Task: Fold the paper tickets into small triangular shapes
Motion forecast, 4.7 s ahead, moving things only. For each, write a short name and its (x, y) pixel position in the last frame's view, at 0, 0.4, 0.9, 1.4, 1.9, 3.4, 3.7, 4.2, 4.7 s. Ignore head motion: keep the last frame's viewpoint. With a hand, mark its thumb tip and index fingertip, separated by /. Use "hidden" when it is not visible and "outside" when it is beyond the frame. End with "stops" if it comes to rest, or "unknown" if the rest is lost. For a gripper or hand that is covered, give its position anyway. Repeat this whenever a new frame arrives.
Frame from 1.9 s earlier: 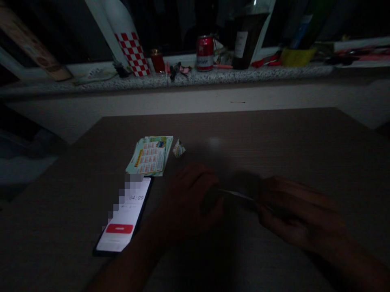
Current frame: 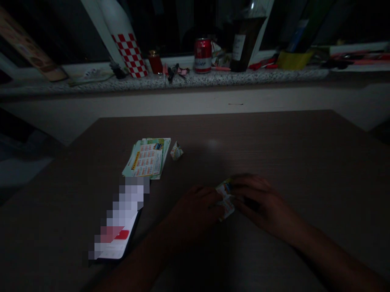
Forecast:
left hand: (219, 216)/(226, 212) (214, 219)/(222, 218) (213, 215)/(217, 215) (216, 204)/(214, 206) (216, 199)/(214, 201) (212, 196)/(211, 199) stops
right hand: (237, 201)/(230, 194) (233, 205)/(223, 201) (233, 206)/(225, 203) (232, 207)/(223, 201) (232, 205)/(224, 203) (230, 208)/(224, 202) (229, 208)/(223, 200) (229, 206)/(223, 197) (230, 207)/(219, 198)

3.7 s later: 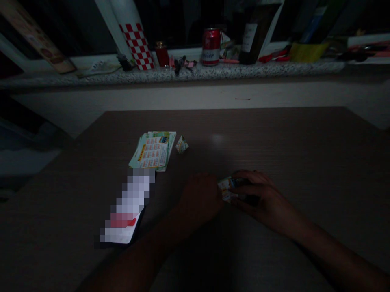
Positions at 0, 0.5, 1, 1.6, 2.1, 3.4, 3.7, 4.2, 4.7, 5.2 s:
green and white printed paper ticket: (227, 190) (228, 190) (227, 190) (227, 189) (227, 189) (225, 190) (224, 190) (225, 191) (229, 187) (234, 195)
left hand: (218, 189)/(216, 191) (218, 190)/(216, 190) (218, 189)/(216, 191) (217, 189)/(215, 191) (220, 191)/(215, 192) (221, 195)/(211, 192) (210, 193)/(206, 195) (210, 195)/(212, 189) (225, 196)/(226, 196) (229, 200)/(230, 199)
right hand: (235, 200)/(228, 192) (234, 198)/(228, 189) (235, 199)/(224, 190) (233, 200)/(224, 190) (233, 201)/(223, 189) (235, 201)/(224, 191) (236, 201)/(223, 190) (237, 204)/(223, 191) (236, 201)/(230, 196) (242, 199)/(238, 199)

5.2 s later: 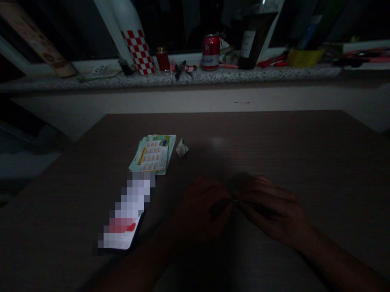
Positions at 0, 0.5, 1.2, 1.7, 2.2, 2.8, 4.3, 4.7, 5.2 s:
left hand: (230, 205)/(231, 204) (235, 210)/(233, 210) (232, 209)/(232, 211) (224, 204)/(226, 203) (214, 199)/(215, 198) (229, 210)/(230, 205) (234, 213)/(236, 213) (235, 210)/(239, 212) (237, 210)/(245, 210)
right hand: (243, 204)/(239, 205) (242, 212)/(237, 212) (245, 213)/(241, 214) (250, 210)/(246, 209) (256, 205)/(251, 203) (247, 207)/(240, 205) (245, 210)/(245, 213) (246, 208)/(246, 211) (248, 207)/(252, 207)

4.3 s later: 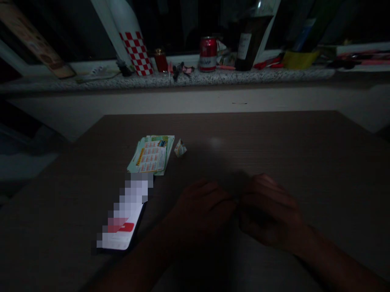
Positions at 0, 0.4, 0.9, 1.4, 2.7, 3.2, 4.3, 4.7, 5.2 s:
green and white printed paper ticket: hidden hidden hidden (241, 195) (236, 198) hidden (234, 205) (232, 204) (231, 203)
left hand: (230, 211)/(233, 211) (231, 209)/(235, 210) (234, 209)/(241, 209) (224, 204)/(234, 201) (231, 203)/(230, 204) (227, 205)/(227, 204) (225, 219)/(233, 201) (225, 218)/(230, 202) (225, 215)/(226, 208)
right hand: (241, 209)/(241, 211) (242, 206)/(242, 210) (244, 206)/(248, 205) (255, 193)/(260, 199) (241, 206)/(238, 206) (240, 210)/(238, 211) (233, 190)/(228, 184) (238, 217)/(228, 202) (239, 215)/(230, 205)

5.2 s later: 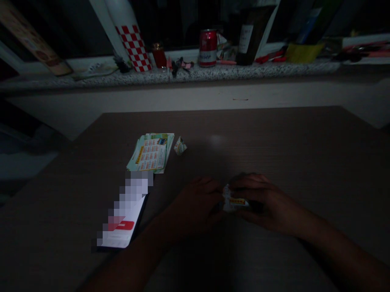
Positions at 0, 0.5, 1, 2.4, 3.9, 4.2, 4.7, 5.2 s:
left hand: (225, 214)/(226, 206) (217, 206)/(217, 207) (219, 200)/(218, 200) (228, 203)/(217, 198) (221, 204)/(222, 199) (221, 204)/(222, 198) (221, 203)/(222, 199) (223, 204)/(224, 184)
right hand: (239, 213)/(230, 203) (238, 204)/(231, 203) (236, 202)/(230, 200) (232, 202)/(230, 200) (232, 204)/(228, 199) (245, 203)/(232, 192) (254, 203)/(234, 191) (258, 206)/(230, 183)

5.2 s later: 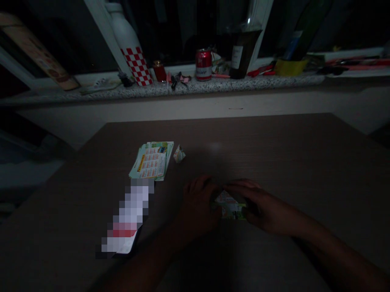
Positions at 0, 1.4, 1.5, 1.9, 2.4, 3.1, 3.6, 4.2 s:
green and white printed paper ticket: (229, 206) (222, 199) (223, 200) (224, 205) (220, 200) (222, 196) (224, 196) (226, 198)
left hand: (219, 210)/(220, 191) (225, 201)/(222, 202) (225, 202)/(223, 203) (229, 204)/(227, 203) (225, 200)/(220, 189) (221, 196)/(212, 188) (222, 197)/(214, 189) (224, 199)/(217, 189)
right hand: (251, 211)/(224, 190) (236, 201)/(231, 201) (235, 201)/(232, 204) (236, 200)/(245, 217) (231, 198)/(243, 216) (240, 194)/(234, 194) (239, 192)/(238, 202) (238, 194)/(236, 201)

